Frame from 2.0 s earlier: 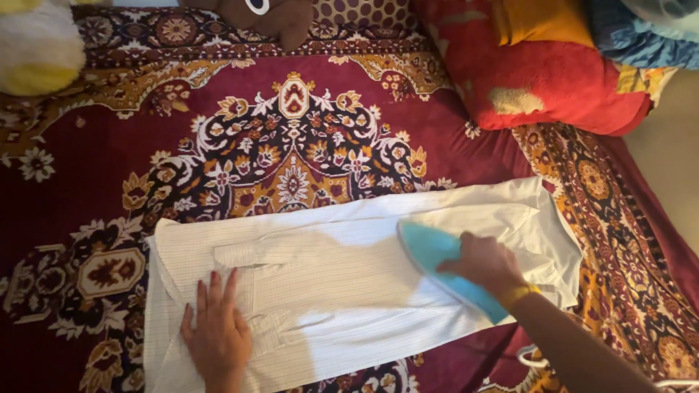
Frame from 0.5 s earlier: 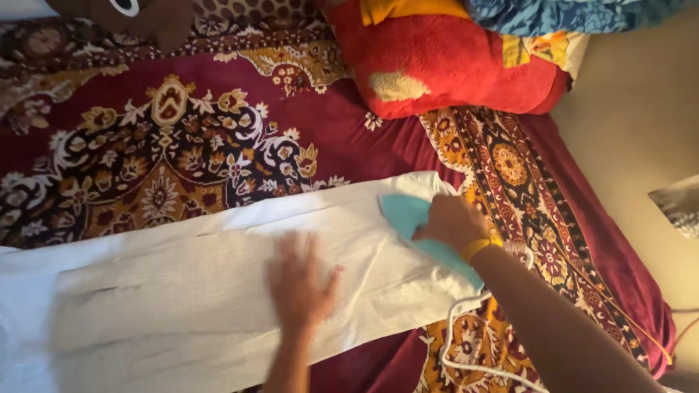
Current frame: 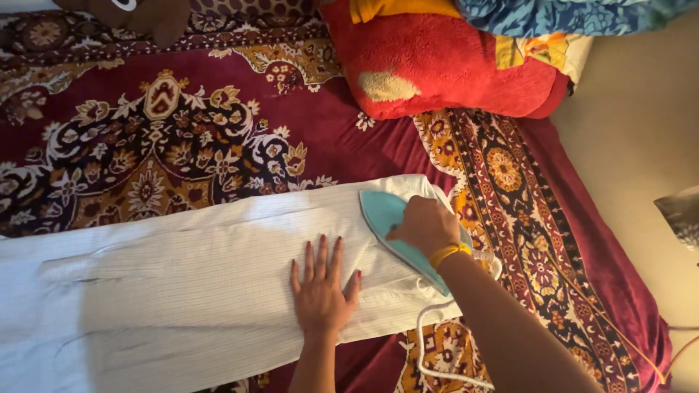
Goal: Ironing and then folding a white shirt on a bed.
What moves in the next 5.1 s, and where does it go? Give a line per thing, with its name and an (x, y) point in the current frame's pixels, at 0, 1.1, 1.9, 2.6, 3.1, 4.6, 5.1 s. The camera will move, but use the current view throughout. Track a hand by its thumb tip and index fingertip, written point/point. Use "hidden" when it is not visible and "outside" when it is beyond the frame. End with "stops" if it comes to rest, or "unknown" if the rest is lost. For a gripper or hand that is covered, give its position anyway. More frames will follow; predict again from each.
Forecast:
turquoise clothes iron: (408, 235) (398, 220) (247, 299) (312, 254) (343, 243) (504, 172) (508, 164)
left hand: (357, 275)/(337, 241) (362, 274)/(336, 236) (135, 343)/(113, 308) (130, 338)/(104, 303) (210, 298)/(182, 268) (309, 276)/(284, 243) (310, 274)/(285, 241)
right hand: (387, 237)/(413, 221) (378, 226)/(403, 199) (241, 317)/(268, 278) (300, 254)/(333, 237) (327, 244)/(362, 228) (495, 183)/(510, 167) (486, 199)/(507, 187)

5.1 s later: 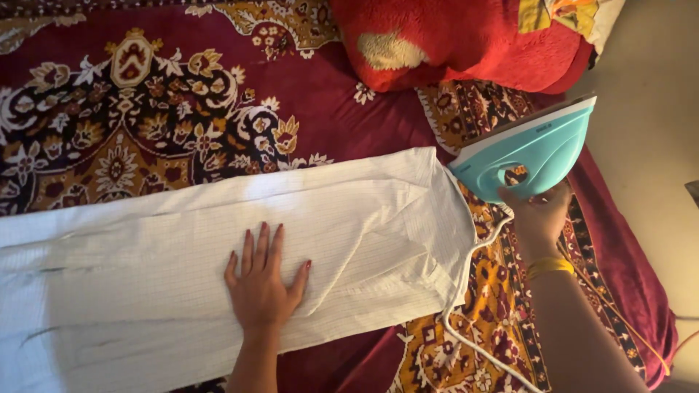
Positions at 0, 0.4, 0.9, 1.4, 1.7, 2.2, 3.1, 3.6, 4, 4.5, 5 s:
turquoise clothes iron: (529, 153) (525, 154) (525, 154) (525, 154) (525, 154) (525, 154) (525, 154) (516, 160) (465, 160) (311, 258) (251, 271)
left hand: (305, 264)/(279, 228) (345, 268)/(320, 228) (362, 276)/(352, 236) (360, 257)/(344, 212) (365, 259)/(348, 208) (386, 282)/(369, 222) (384, 271)/(367, 222) (409, 270)/(400, 214) (270, 260)/(256, 237) (194, 285)/(166, 262) (62, 332)/(29, 305)
right hand: (500, 190)/(524, 178) (403, 197)/(404, 180) (414, 192)/(421, 198) (404, 193)/(419, 185) (404, 174)/(426, 168) (415, 241)/(417, 236) (412, 188)/(431, 186) (512, 160)/(569, 158) (481, 171)/(499, 152) (288, 262)/(322, 238) (227, 288)/(255, 246)

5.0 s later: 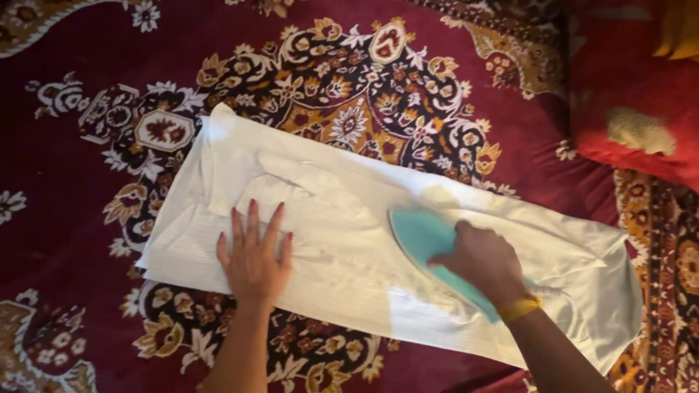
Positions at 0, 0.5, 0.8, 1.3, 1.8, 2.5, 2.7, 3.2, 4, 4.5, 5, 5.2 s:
turquoise clothes iron: (447, 258) (399, 226) (399, 227) (372, 205) (349, 201) (344, 200) (344, 200) (418, 245) (410, 253) (435, 266) (484, 284) (494, 269)
left hand: (288, 234)/(278, 203) (282, 231)/(273, 200) (281, 229)/(271, 197) (283, 230)/(271, 198) (238, 153)/(235, 110) (220, 120)/(217, 114) (198, 110)/(196, 102) (265, 187)/(280, 158) (354, 205)/(357, 170) (354, 214)/(361, 178) stops
right hand: (429, 262)/(460, 239) (375, 237)/(409, 212) (374, 244)/(400, 211) (342, 213)/(378, 192) (317, 205)/(351, 182) (313, 204)/(349, 183) (313, 205)/(349, 184) (388, 229)/(430, 224) (395, 231)/(438, 237) (420, 243)/(462, 248) (471, 253)/(516, 269) (478, 240)/(518, 258)

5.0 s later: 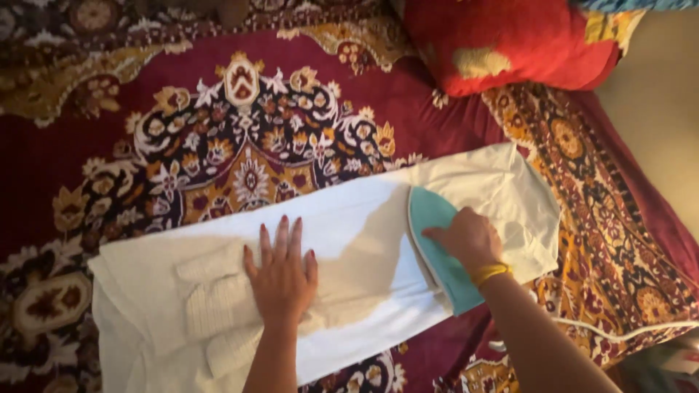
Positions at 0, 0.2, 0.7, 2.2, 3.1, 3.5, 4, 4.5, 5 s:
turquoise clothes iron: (443, 247) (444, 231) (442, 215) (561, 125) stops
white pinstriped shirt: (328, 278) (328, 278) (328, 278) (328, 278) (328, 278) (363, 259) (370, 261) (346, 278) (360, 262)
left hand: (309, 251)/(296, 218) (310, 253)/(297, 219) (308, 252)/(291, 217) (463, 227)/(429, 184) (452, 230)/(457, 191) (497, 201)/(488, 171) (519, 219)/(511, 206) (458, 250)/(431, 216) (272, 259)/(256, 244)
right hand: (422, 229)/(459, 221) (422, 216)/(456, 212) (437, 202)/(464, 189) (578, 140)/(600, 130) (498, 189)/(495, 161) (502, 168)/(495, 164) (497, 169)/(502, 165) (487, 173)/(500, 164) (496, 177)/(502, 177)

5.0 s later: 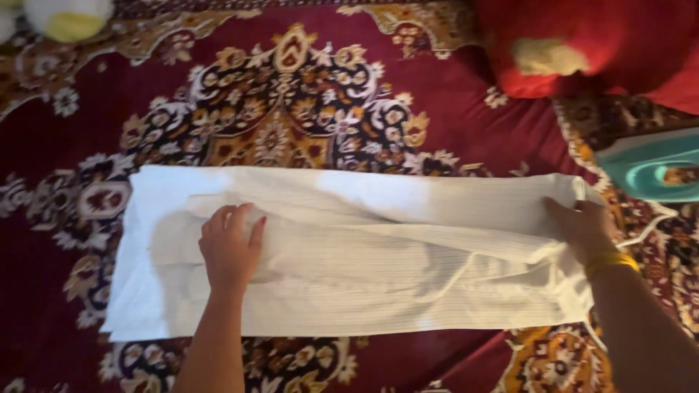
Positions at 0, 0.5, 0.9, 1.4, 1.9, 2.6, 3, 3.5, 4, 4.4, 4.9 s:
white pinstriped shirt: (355, 253) (343, 255) (336, 253) (356, 253) (348, 254) (346, 254) (344, 256) (348, 256) (342, 256) (339, 261) (344, 264)
left hand: (261, 222)/(251, 205) (265, 218)/(259, 205) (270, 274)/(265, 279) (155, 220)/(143, 225) (147, 185)/(132, 195) (153, 188)/(139, 198) (160, 195)/(148, 205) (129, 175)/(128, 190) (135, 175)/(138, 183) (138, 216)/(133, 215) (154, 191)/(123, 214)
right hand: (546, 202)/(561, 206) (540, 208)/(587, 197) (534, 219)/(560, 198) (548, 210)/(570, 225) (560, 207)/(570, 220) (559, 199)/(565, 215) (545, 200)/(551, 215) (564, 202)/(560, 212) (584, 196)/(574, 198) (573, 208)/(587, 220) (570, 192)/(592, 212)

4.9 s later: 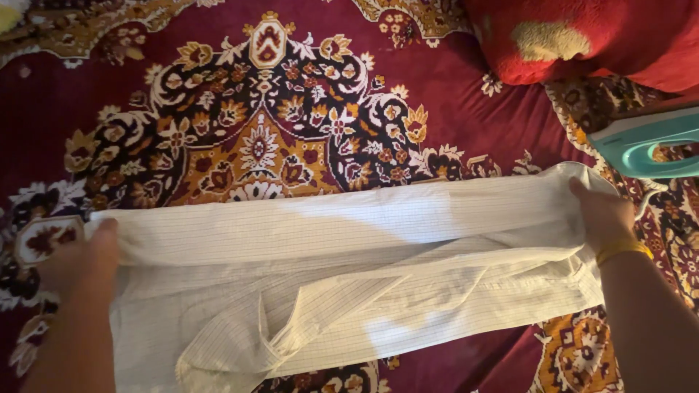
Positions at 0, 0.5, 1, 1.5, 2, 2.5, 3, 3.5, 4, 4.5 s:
white pinstriped shirt: (349, 277) (350, 272) (346, 280) (351, 282) (349, 288) (358, 296) (347, 296) (346, 303) stops
left hand: (117, 225)/(78, 258) (96, 232)/(81, 242) (235, 240)/(218, 240) (339, 327)/(322, 317) (334, 300)/(324, 305) (165, 298)/(120, 296) (124, 284)/(116, 289) (124, 305)/(131, 311) (122, 337)/(90, 341) outside
right hand: (571, 181)/(587, 197) (575, 175)/(587, 186) (559, 178)/(585, 180) (538, 262)/(530, 240) (550, 263)/(537, 265) (454, 284)/(451, 268) (472, 329)/(475, 315) (458, 329)/(472, 327) (472, 328)/(476, 320) (568, 305)/(536, 277)

